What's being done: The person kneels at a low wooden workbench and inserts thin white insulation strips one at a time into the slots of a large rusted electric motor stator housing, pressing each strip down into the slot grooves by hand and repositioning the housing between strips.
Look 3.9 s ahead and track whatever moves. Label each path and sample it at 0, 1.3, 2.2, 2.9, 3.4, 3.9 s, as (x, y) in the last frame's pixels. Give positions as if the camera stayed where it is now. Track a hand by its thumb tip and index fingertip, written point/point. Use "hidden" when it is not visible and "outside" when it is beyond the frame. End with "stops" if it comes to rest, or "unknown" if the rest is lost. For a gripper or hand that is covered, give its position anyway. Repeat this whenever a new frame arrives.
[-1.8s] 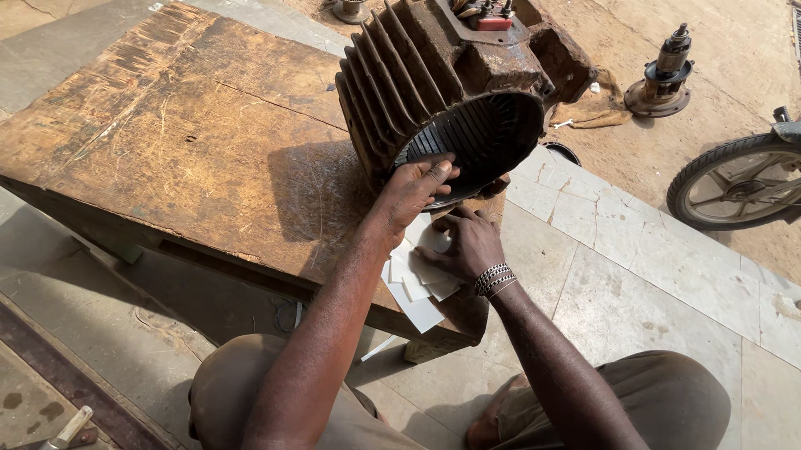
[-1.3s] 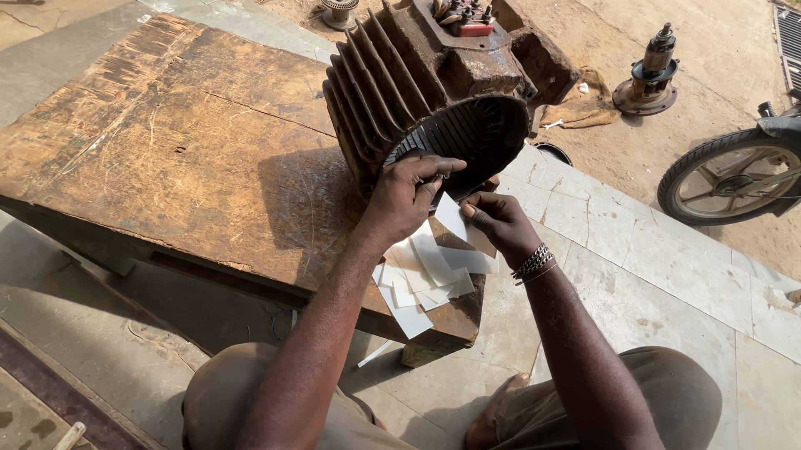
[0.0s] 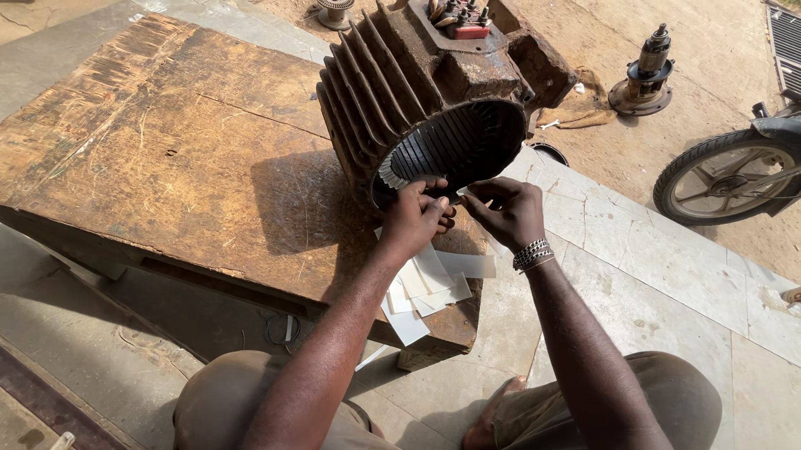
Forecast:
left hand: (442, 201)/(442, 187) (463, 182)/(466, 176) (440, 188)/(452, 192) (436, 186)/(442, 193) (431, 183)/(440, 191) (458, 182)/(456, 176)
right hand: (466, 199)/(474, 187) (463, 205)/(472, 193) (460, 202)/(470, 202) (475, 227)/(463, 195) (455, 240)/(455, 182) (444, 261)/(454, 240)

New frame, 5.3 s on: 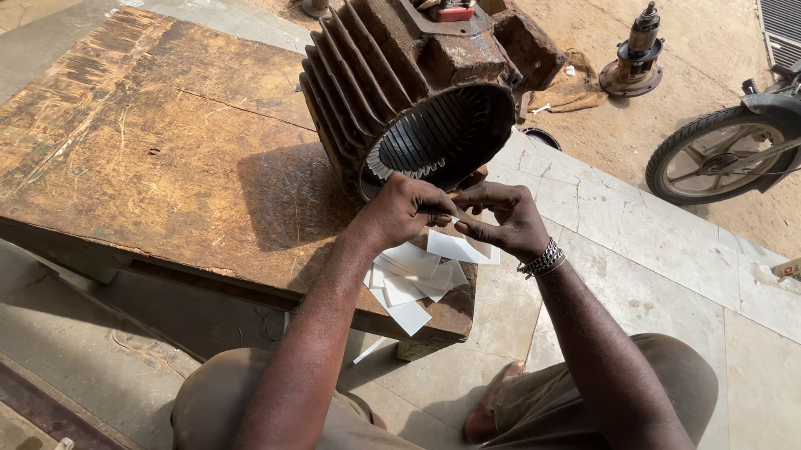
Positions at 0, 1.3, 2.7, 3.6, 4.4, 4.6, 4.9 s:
white insulation strip: (453, 215) (465, 205) (444, 166) (451, 164) (449, 163) stops
left hand: (446, 219)/(456, 210) (460, 177)/(474, 174) (437, 165)/(452, 174) (433, 162)/(454, 171) (431, 161)/(439, 161) (447, 167)/(454, 165) (429, 155)/(425, 139)
right hand: (460, 229)/(456, 202) (456, 154)/(461, 138) (456, 173)/(455, 160) (463, 221)/(462, 182) (458, 220)/(457, 174) (456, 221)/(456, 175) (463, 214)/(460, 180)

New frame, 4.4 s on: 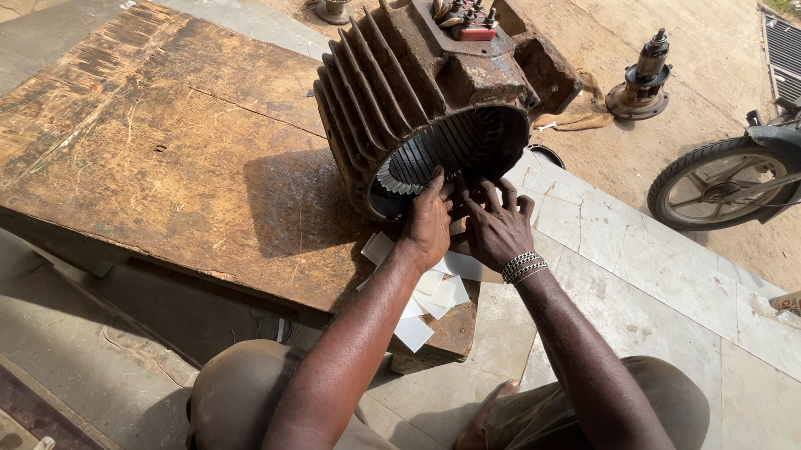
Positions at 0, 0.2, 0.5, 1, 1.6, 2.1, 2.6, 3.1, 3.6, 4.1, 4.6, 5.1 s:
rusted motor stator housing: (433, 104) (433, 104) (433, 104) (433, 104) (433, 104) (433, 104) (423, 99) (409, 106) (423, 104) (419, 111) (431, 145) (404, 62)
left hand: (439, 174)/(446, 174) (454, 182)/(461, 179) (437, 168)/(434, 151) (409, 133)/(400, 126) (408, 103)/(399, 96) (458, 153)/(456, 142) (332, 0)/(318, 11) (306, 81)/(293, 96) (411, 217)/(394, 205) (364, 179)/(364, 189) (349, 230)/(345, 204) outside/(317, 54)
right hand: (462, 235)/(463, 189) (459, 236)/(463, 189) (467, 229)/(465, 194) (451, 223)/(445, 195) (445, 224)/(440, 194) (450, 224)/(438, 192) (472, 218)/(456, 197) (451, 190)/(441, 172) (475, 169)/(468, 156) (452, 163)/(453, 158) (454, 213)/(459, 203) (454, 27)/(450, 65)

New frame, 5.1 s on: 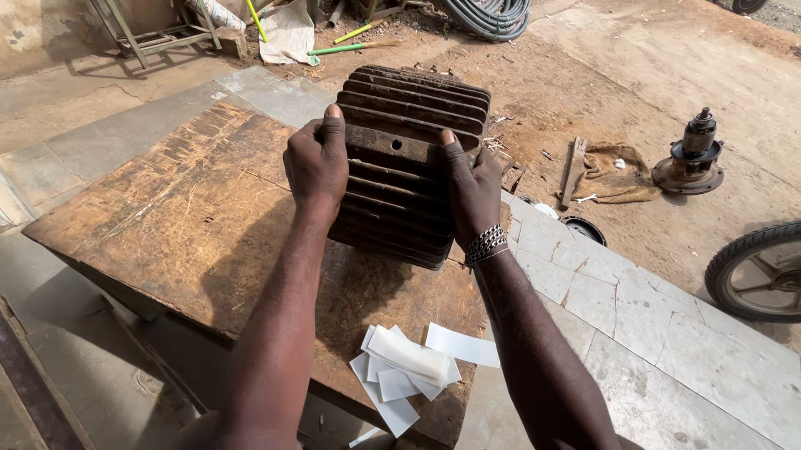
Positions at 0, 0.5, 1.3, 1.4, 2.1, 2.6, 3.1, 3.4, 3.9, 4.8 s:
rusted motor stator housing: (403, 165) (459, 202) (454, 198) (432, 193) (402, 197) (398, 192) stops
white insulation strip: (462, 346) (462, 346) (462, 346) (462, 346) (462, 346) (462, 346) (462, 346) (441, 338) (450, 338) (422, 275)
left hand: (336, 107)/(338, 153) (451, 104)/(440, 134) (406, 231)/(424, 174) (386, 217)/(395, 157) (313, 223)/(314, 172) (343, 217)/(308, 173) (366, 250)/(323, 197) (302, 239)/(303, 226) (434, 325)/(450, 314) (417, 283)/(422, 269)
right hand: (449, 137)/(450, 164) (480, 207)/(482, 206) (563, 207)/(542, 191) (528, 234)/(525, 205) (498, 240)/(490, 198) (469, 230)/(496, 198) (466, 204)/(506, 164) (438, 346)/(450, 314) (446, 339)/(440, 303) (435, 267)/(444, 261)

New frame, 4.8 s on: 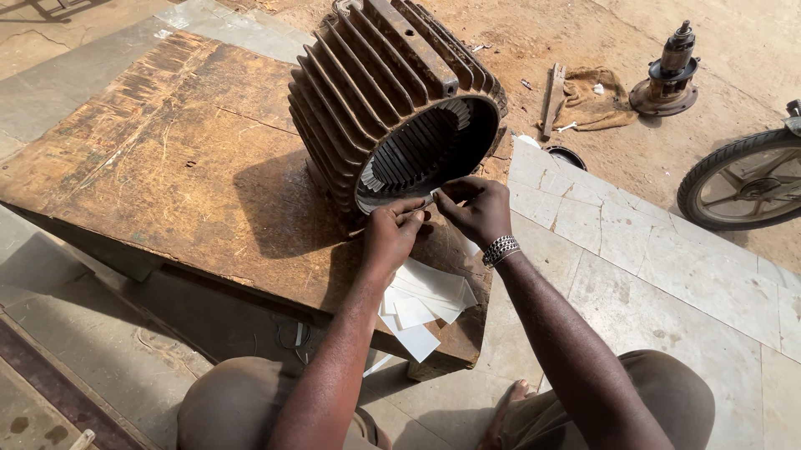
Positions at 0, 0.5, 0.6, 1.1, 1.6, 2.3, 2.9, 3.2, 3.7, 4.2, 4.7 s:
white insulation strip: (429, 200) (435, 222) (436, 222) (435, 187) (432, 189) (429, 183) (422, 183) (421, 181) (420, 179) (420, 179) hidden
white insulation strip: hidden hidden hidden hidden hidden hidden hidden (420, 261) (443, 216) (440, 210) (436, 217)
left hand: (420, 213)/(423, 200) (435, 217)/(440, 205) (438, 211)/(444, 198) (428, 178)/(442, 172) (408, 179)/(434, 187) (402, 182)/(425, 187) (397, 181)/(414, 193) (440, 188)/(417, 174) (433, 220)/(448, 207) (435, 219)/(445, 212) (416, 186)/(440, 188)
right hand: (437, 195)/(445, 189) (426, 176)/(432, 173) (426, 177)/(432, 174) (438, 214)/(449, 199) (432, 205)/(447, 198) (437, 224)/(432, 194) (441, 231)/(427, 187) (420, 268)/(423, 245) (444, 233)/(442, 203) (446, 218)/(449, 203) (433, 185)/(437, 178)

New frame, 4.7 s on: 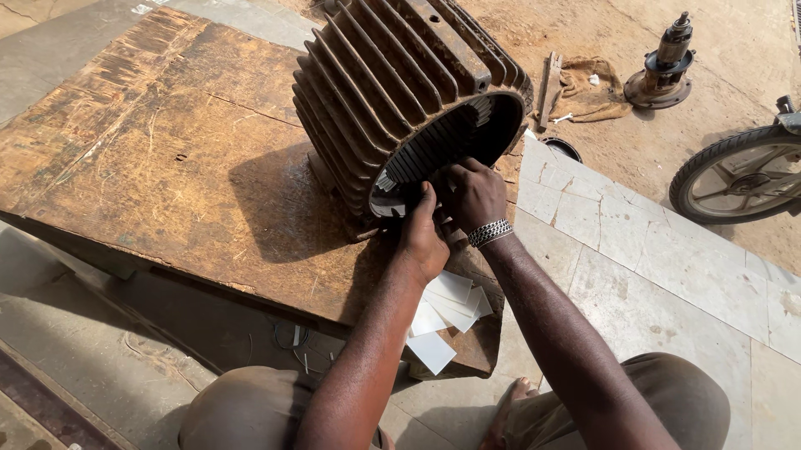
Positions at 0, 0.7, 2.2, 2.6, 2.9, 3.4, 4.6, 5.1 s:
pile of white insulation strips: (444, 314) (444, 314) (444, 314) (444, 314) (444, 314) (424, 291) (469, 263) (469, 263)
white insulation strip: (443, 215) (455, 188) (446, 176) (445, 175) (438, 175) hidden (439, 171) (439, 171)
white insulation strip: hidden hidden hidden hidden hidden hidden (476, 233) (463, 205)
left hand: (423, 182)/(446, 183) (396, 165)/(461, 171) (417, 171)/(433, 173) (417, 173)/(428, 188) (413, 173)/(425, 188) (457, 177)/(448, 156) (471, 233)/(477, 221) (455, 221)/(466, 194)
right hand: (440, 181)/(444, 174) (449, 209)/(464, 191) (445, 193)/(446, 181) (452, 222)/(447, 182) (449, 227)/(444, 180) (396, 332)/(393, 268) (480, 244)/(469, 207) (465, 218)/(469, 196)

